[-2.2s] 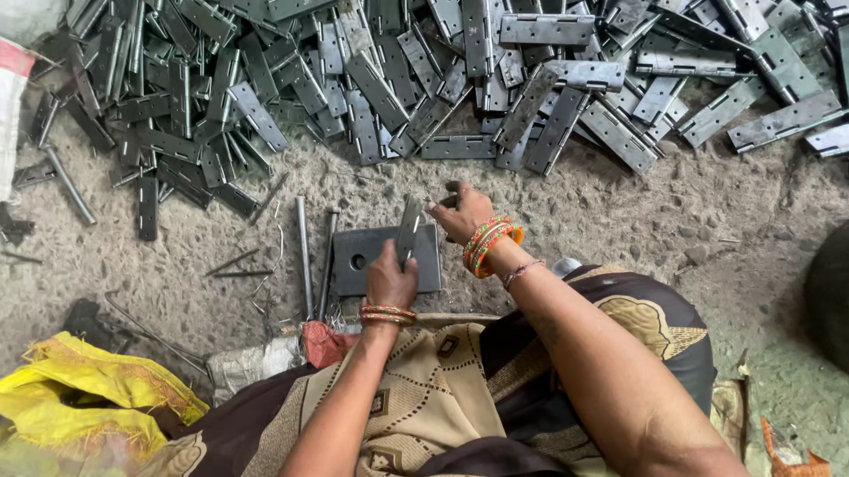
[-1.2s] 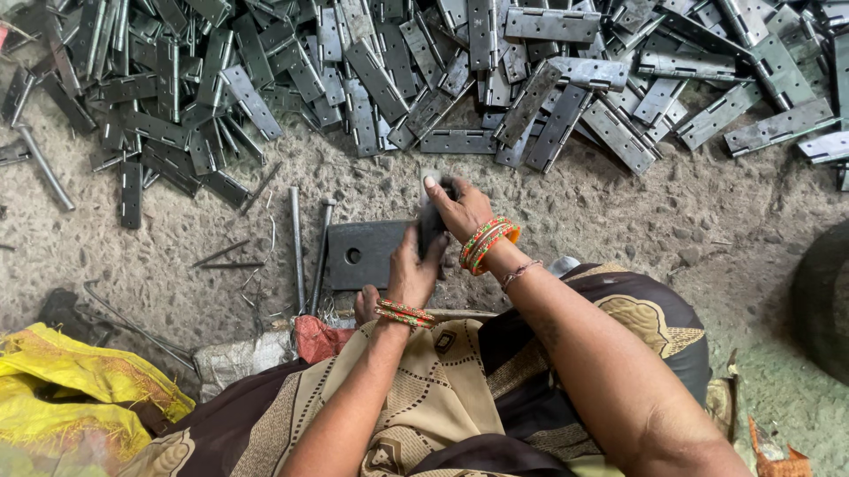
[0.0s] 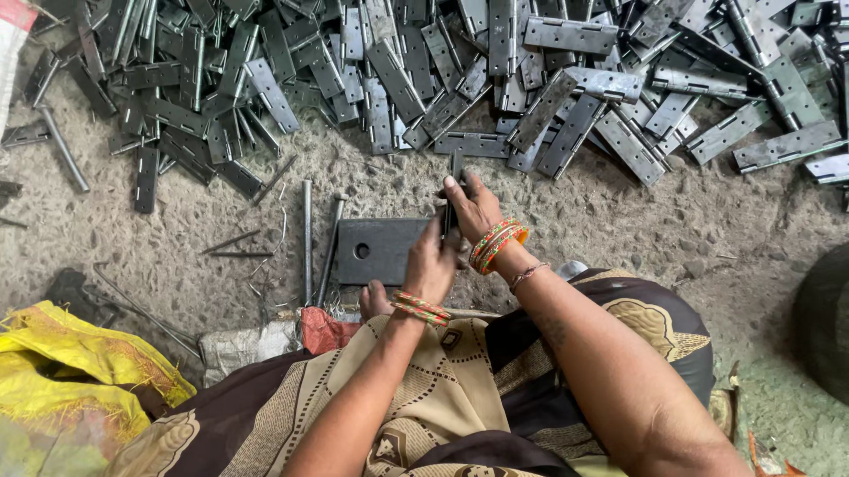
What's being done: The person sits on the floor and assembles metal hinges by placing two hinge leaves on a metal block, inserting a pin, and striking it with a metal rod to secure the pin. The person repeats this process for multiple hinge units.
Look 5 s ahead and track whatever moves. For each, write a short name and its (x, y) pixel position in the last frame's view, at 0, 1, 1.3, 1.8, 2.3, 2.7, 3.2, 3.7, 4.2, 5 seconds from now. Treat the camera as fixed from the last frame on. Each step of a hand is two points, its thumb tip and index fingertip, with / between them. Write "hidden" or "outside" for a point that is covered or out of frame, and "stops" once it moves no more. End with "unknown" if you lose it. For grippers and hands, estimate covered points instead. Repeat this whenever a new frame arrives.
steel butt hinge: (452, 192) (456, 192) (410, 181) (383, 205) (387, 209) (388, 214) (393, 208) (387, 234) (400, 231) (402, 232)
plain steel rod: (308, 245) (308, 245) (308, 245) (296, 223) (271, 171) (340, 212) (347, 193) (295, 187) (367, 237) (376, 241)
left hand: (453, 230)/(447, 212) (398, 221)/(386, 214) (325, 277)/(304, 271) (315, 262)/(304, 260) (299, 221)/(297, 227) (346, 242)/(338, 244) (347, 230)/(336, 219) (316, 239)/(312, 240) (370, 269)/(357, 276) (376, 275)/(364, 281)
right hand: (447, 180)/(452, 180) (443, 181)/(451, 169) (411, 202)/(409, 164) (389, 223)/(374, 188) (394, 220)/(392, 197) (395, 220)/(393, 198) (401, 221)/(400, 202) (394, 245)/(395, 221) (411, 241)/(418, 228) (420, 246)/(424, 220)

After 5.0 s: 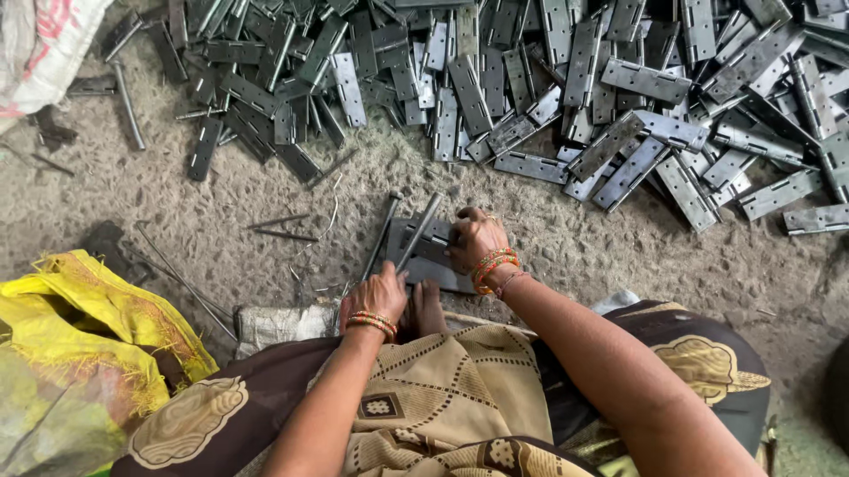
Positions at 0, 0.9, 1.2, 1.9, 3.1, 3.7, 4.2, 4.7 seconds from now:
steel butt hinge: (435, 235) (486, 240) (488, 243) (505, 231) (482, 245) (551, 217) hidden hidden
plain steel rod: (417, 237) (429, 259) (433, 257) (410, 261) (460, 250) (364, 225) (358, 214) (371, 212)
left hand: (402, 272)/(389, 276) (406, 290)/(393, 297) (406, 302)/(392, 302) (395, 295)/(383, 301) (435, 298)/(425, 297) (363, 260)/(351, 257) (357, 252)/(349, 247) (382, 250)/(379, 242)
right hand: (450, 251)/(458, 227) (494, 256)/(519, 241) (492, 256)/(519, 246) (502, 243)/(515, 238) (477, 252)/(479, 237) (559, 219)/(562, 218) unknown

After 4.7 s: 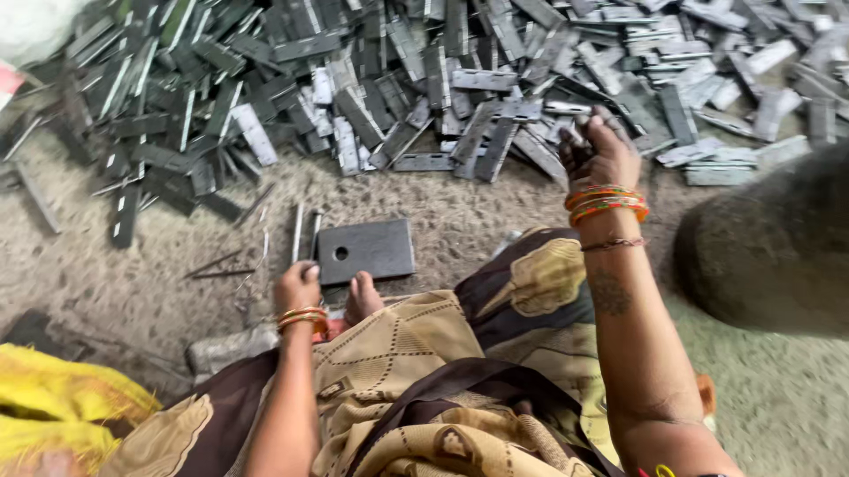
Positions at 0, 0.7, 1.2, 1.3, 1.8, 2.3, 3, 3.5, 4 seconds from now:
plain steel rod: (297, 241) (279, 256) stops
tarnished steel butt hinge: (463, 130) (463, 130) (463, 130) (463, 130) (407, 144) (324, 165) (389, 201) (375, 196) (415, 137)
left hand: (314, 267)/(310, 262) (419, 204)/(414, 195) (455, 150)/(440, 125) (456, 150)/(441, 126) (400, 194)/(409, 198) (343, 182)/(327, 177) (396, 216)/(385, 222) (365, 204)/(375, 207) (437, 185)/(423, 175)
right hand: (597, 117)/(599, 107) (410, 163)/(418, 153) (399, 141)/(404, 133) (400, 143)/(405, 135) (402, 153)/(408, 142) (407, 171)/(414, 163) (383, 200)/(394, 201) (380, 195)/(375, 189) (408, 131)/(411, 127)

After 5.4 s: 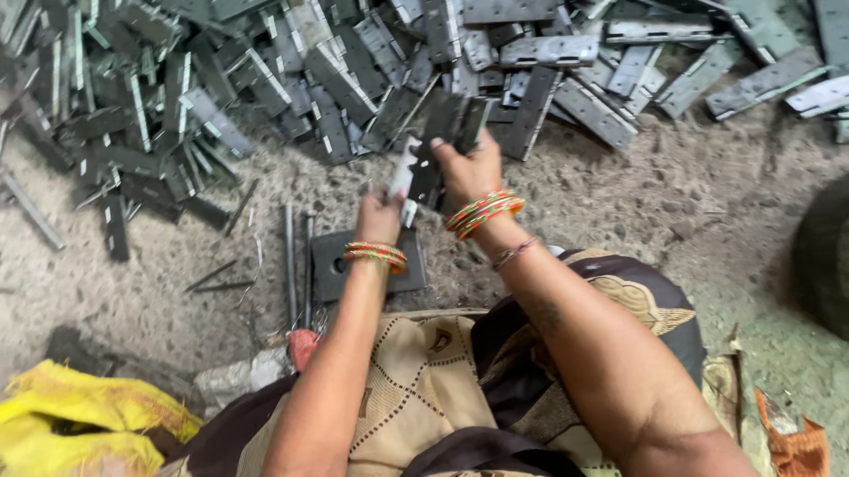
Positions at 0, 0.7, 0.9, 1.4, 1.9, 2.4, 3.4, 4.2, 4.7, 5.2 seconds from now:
tarnished steel butt hinge: (451, 148) (439, 176) (410, 201) (401, 191) hidden hidden hidden hidden hidden hidden
steel butt hinge: (405, 179) (381, 231) (371, 201) (364, 208) (408, 169) (444, 130) (463, 170) (439, 201) (445, 204) (441, 234)
steel butt hinge: (532, 113) (532, 113) (532, 113) (532, 113) (532, 113) (532, 113) (267, 214) (347, 231) (415, 219) (402, 224)
left hand: (407, 182)/(411, 175) (381, 253)/(368, 240) (380, 228)/(361, 215) (348, 215)/(350, 203) (339, 173)/(353, 173) (545, 120)/(515, 89) (301, 245)/(284, 238) (362, 256)/(346, 247) (422, 260)/(395, 265) (377, 231)/(368, 218)
right hand: (432, 143)/(436, 128) (419, 170)/(429, 155) (378, 196)/(403, 185) (373, 192)/(385, 179) (393, 147)/(390, 134) (437, 105)/(430, 89) (454, 161)/(448, 139) (425, 180)/(428, 189) (404, 199)/(409, 208) (412, 215)/(409, 213)

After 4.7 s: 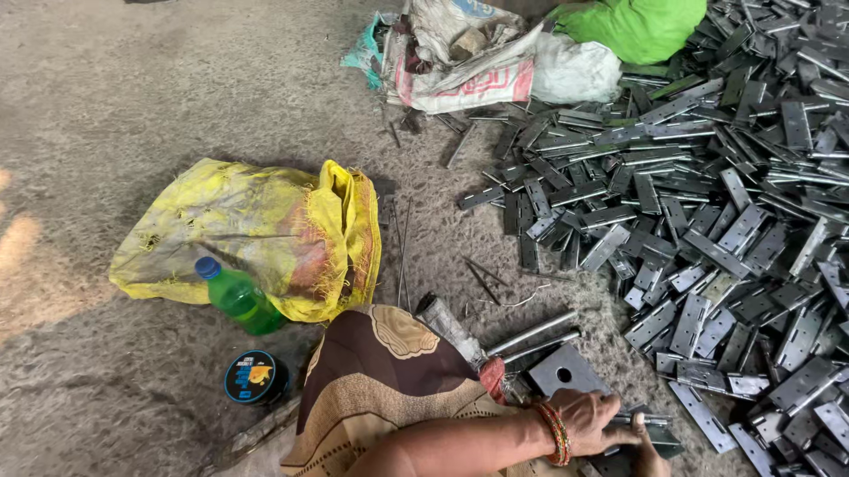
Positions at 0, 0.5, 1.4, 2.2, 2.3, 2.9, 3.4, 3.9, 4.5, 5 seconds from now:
long steel bolt: (541, 347) (541, 347) (541, 347) (541, 347) (541, 347) (580, 324) (616, 386) (631, 410) (630, 408) (555, 340)
steel butt hinge: (650, 437) (626, 444) (624, 405) (612, 413) (614, 411) (609, 415) (613, 421) (620, 429) (618, 424) (619, 421)
steel butt hinge: (637, 419) (611, 405) hidden hidden hidden hidden hidden hidden hidden hidden
left hand: (629, 441)/(598, 415) (598, 387)/(594, 373) (510, 335)/(508, 325) (504, 353)/(510, 345) (506, 361)/(510, 347) (563, 336)/(553, 340) (582, 395)/(582, 386) (589, 417)/(590, 402) (587, 413)/(586, 403) (527, 352)/(519, 350)
right hand: (637, 401)/(617, 404) (632, 413)/(620, 407) (606, 399)/(625, 391) (590, 405)/(606, 394) (591, 405)/(608, 395) (589, 407)/(605, 398) (595, 413)/(611, 406) (596, 416)/(610, 412) (597, 415)/(611, 407) (600, 421)/(619, 415)

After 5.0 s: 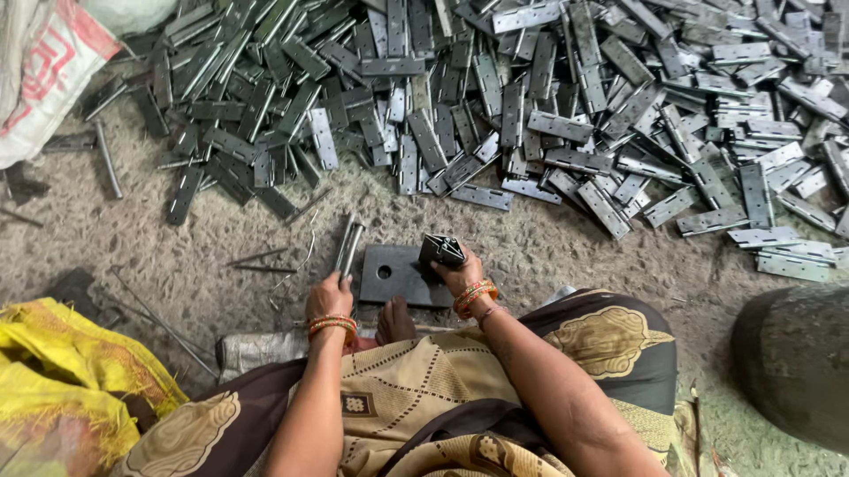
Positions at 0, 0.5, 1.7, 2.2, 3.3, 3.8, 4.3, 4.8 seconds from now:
plain steel rod: (344, 246) (344, 246) (344, 246) (344, 246) (344, 246) (344, 246) (344, 246) (283, 221)
steel butt hinge: (442, 253) (458, 242) hidden hidden hidden hidden hidden hidden
left hand: (347, 278)/(341, 283) (356, 280)/(344, 273) (367, 263)/(362, 259) (340, 278)/(336, 248) (489, 315)/(485, 300) (437, 336)/(431, 326) (286, 274)/(277, 271) (271, 259)/(272, 254)
right hand: (433, 266)/(438, 249) (455, 234)/(465, 240) (786, 185)/(787, 176) (566, 234)/(564, 221) (538, 253)/(531, 243) (520, 224)/(519, 214) (443, 223)/(442, 217) (432, 223)/(432, 217)

